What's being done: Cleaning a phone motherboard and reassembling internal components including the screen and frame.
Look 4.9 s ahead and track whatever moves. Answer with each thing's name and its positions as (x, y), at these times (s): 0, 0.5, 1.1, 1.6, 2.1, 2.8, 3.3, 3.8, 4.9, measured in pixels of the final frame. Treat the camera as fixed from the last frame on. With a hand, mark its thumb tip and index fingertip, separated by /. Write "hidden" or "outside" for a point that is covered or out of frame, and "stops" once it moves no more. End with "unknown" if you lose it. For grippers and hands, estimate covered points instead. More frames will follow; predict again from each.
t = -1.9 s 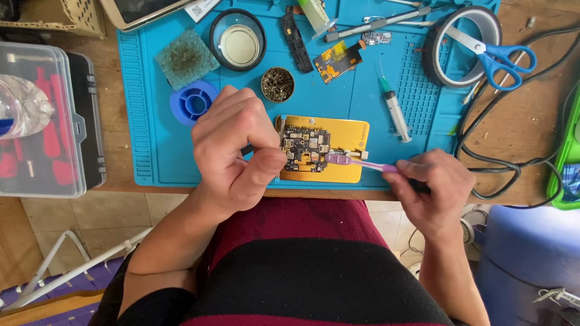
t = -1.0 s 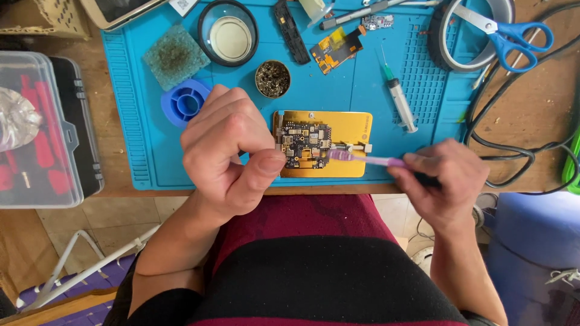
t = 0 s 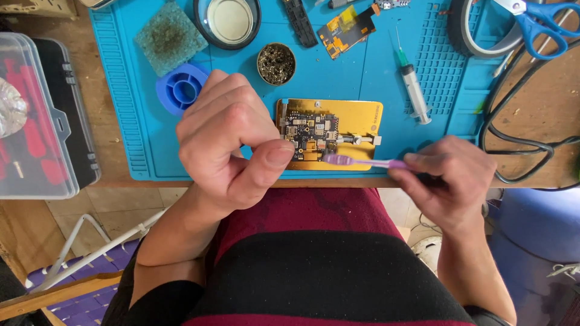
purple and white toothbrush: (385, 164) (386, 144) (395, 138) (389, 153) (429, 128) (421, 63) stops
syringe with green needle: (413, 88) (413, 88) (413, 88) (413, 88) (413, 88) (413, 88) (450, 132) (391, 142) (395, 136)
left hand: (284, 142)/(267, 151) (279, 145)/(263, 152) (278, 144)/(262, 153) (270, 152)/(256, 158) (269, 151)/(252, 159) (307, 141)/(295, 96) (304, 127)/(300, 92) (309, 125)/(298, 85) (301, 121)/(299, 85)
right hand: (387, 169)/(410, 169) (393, 150)/(415, 150) (395, 145)/(419, 147) (383, 160)/(408, 161) (436, 135)/(453, 136) (389, 108)/(430, 81) (441, 137)/(474, 128) (405, 145)/(433, 138) (414, 143)/(443, 136)

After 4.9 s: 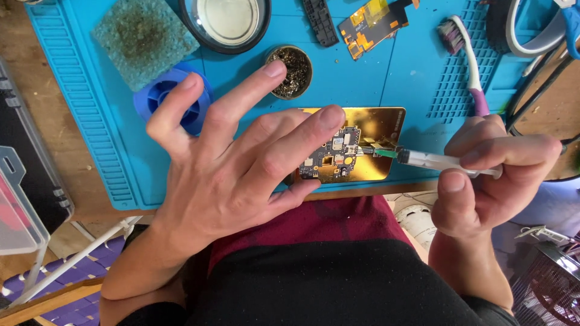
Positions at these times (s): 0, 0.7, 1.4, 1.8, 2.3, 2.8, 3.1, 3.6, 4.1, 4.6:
purple and white toothbrush: (475, 86) (475, 86) (475, 86) (475, 87) (404, 175) (418, 164) (393, 174) (389, 177) (387, 172) (374, 170)
syringe with green needle: (433, 161) (435, 164) (481, 107) (408, 108) stops
left hand: (318, 139)/(329, 111) (324, 142)/(328, 113) (331, 147)/(327, 111) (325, 148)/(322, 110) (319, 147)/(323, 111) (321, 149)/(324, 110) (329, 148)/(327, 109) (316, 155)/(326, 113) (309, 145)/(323, 112) (312, 149)/(327, 113)
right hand: (454, 170)/(483, 158) (455, 180)/(480, 161) (476, 129)/(508, 133) (466, 106)/(493, 97) (411, 185)/(426, 179) (417, 169)/(434, 175) (393, 177)/(402, 182) (388, 182)/(408, 186) (388, 176)/(409, 181) (378, 173)/(396, 174)

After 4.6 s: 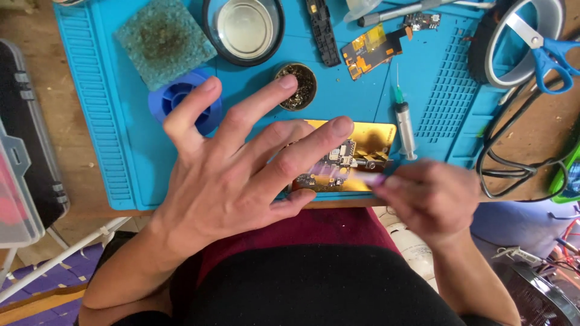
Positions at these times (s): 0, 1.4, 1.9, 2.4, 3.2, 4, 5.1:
purple and white toothbrush: (373, 180) (470, 148) (505, 176) stops
left hand: (317, 158)/(339, 123) (322, 158)/(334, 128) (348, 175)/(391, 150) (353, 186)/(379, 139) (349, 185)/(379, 137) (350, 183)/(372, 136) (335, 175)/(367, 133)
right hand: (375, 184)/(392, 186) (468, 154)/(483, 156) (358, 173)/(372, 158) (368, 174)/(382, 168) (372, 177)/(389, 167) (376, 176)/(376, 172) (369, 170)/(409, 167)

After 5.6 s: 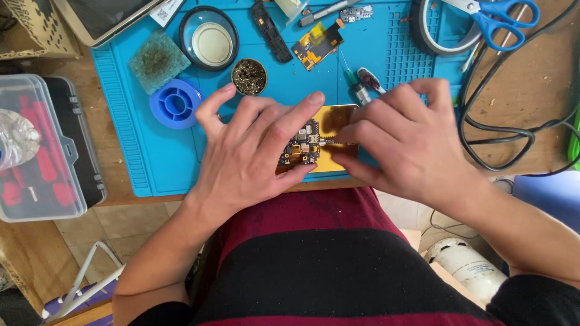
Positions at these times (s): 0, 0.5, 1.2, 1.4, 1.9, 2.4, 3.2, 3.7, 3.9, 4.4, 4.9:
phone motherboard: (299, 143) (299, 143) (299, 144) (300, 143) (304, 156) (325, 177) (445, 153) (452, 104) (497, 94) (495, 98) (326, 135)
gold circuit board holder: (317, 139) (317, 139) (317, 139) (317, 139) (317, 139) (317, 139) (316, 140) (315, 135) (312, 139) (316, 156) (140, 107)
left hand: (317, 148)/(313, 97) (317, 154)/(317, 104) (310, 153)/(308, 104) (317, 157)/(310, 102) (327, 177)/(314, 117) (277, 178)/(333, 78) (342, 187)/(337, 109) (335, 177)/(354, 99) (332, 180)/(352, 100) (339, 164)/(329, 158) (59, 114)/(58, 90)
right hand: (326, 147)/(347, 129) (334, 137)/(352, 133) (318, 142)/(330, 129) (316, 144)/(330, 132) (323, 145)/(344, 132) (321, 215)/(343, 116) (405, 186)/(427, 85) (427, 117)/(453, 57) (443, 112)/(511, 37) (469, 58)/outside (329, 123)/(329, 87)

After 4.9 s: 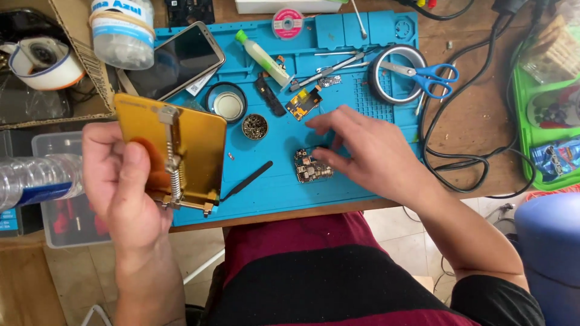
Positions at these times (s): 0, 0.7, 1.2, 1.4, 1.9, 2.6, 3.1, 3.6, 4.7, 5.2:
gold circuit board holder: (172, 152) (297, 173) (297, 171) (274, 171) (274, 177) (275, 179) (272, 168) (280, 183) (292, 177) (370, 178)
left hand: (133, 149)/(129, 136) (293, 154)/(294, 123) (316, 220)/(284, 117) (243, 199)/(277, 126) (254, 211)/(300, 140) (287, 228)/(288, 136) (267, 209)/(292, 125) (243, 168)/(312, 125) (248, 169)/(270, 131) (299, 131)/(359, 132)
right hand: (315, 155)/(313, 129) (307, 175)/(309, 157) (338, 165)/(324, 131) (320, 193)/(329, 185) (301, 191)/(301, 175) (295, 177)/(319, 184) (303, 180)/(321, 177) (293, 206)/(304, 175) (296, 206)/(327, 171) (350, 241)/(347, 159)

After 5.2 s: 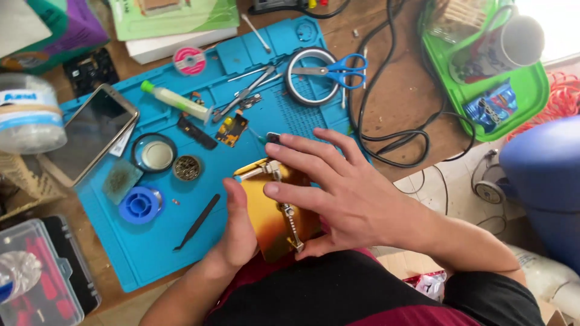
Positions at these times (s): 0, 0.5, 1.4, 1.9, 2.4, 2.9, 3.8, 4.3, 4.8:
gold circuit board holder: (279, 208) (412, 122) (391, 79) (340, 121) stops
roll of dark amber tape: (313, 77) (313, 77) (313, 77) (313, 77) (313, 76) (320, 59) (320, 104) (214, 225) (194, 224)
blue-handled scissors: (329, 72) (329, 72) (329, 72) (329, 72) (329, 70) (323, 63) (283, 105) stops
left hand: (223, 170)/(282, 153) (312, 160)/(345, 128) (325, 250)/(348, 208) (307, 224)/(305, 183) (264, 202)/(238, 157) (260, 198)/(239, 156) (185, 211)/(191, 198) (126, 248)/(137, 231) (128, 229)/(119, 213)
right hand: (294, 266)/(264, 190) (377, 188)/(417, 87) (382, 118)/(412, 43) (352, 127)/(368, 52) (309, 113)/(305, 35) (320, 91)/(352, 30) (317, 160)/(327, 66) (216, 267)/(194, 205) (215, 229)/(210, 175)

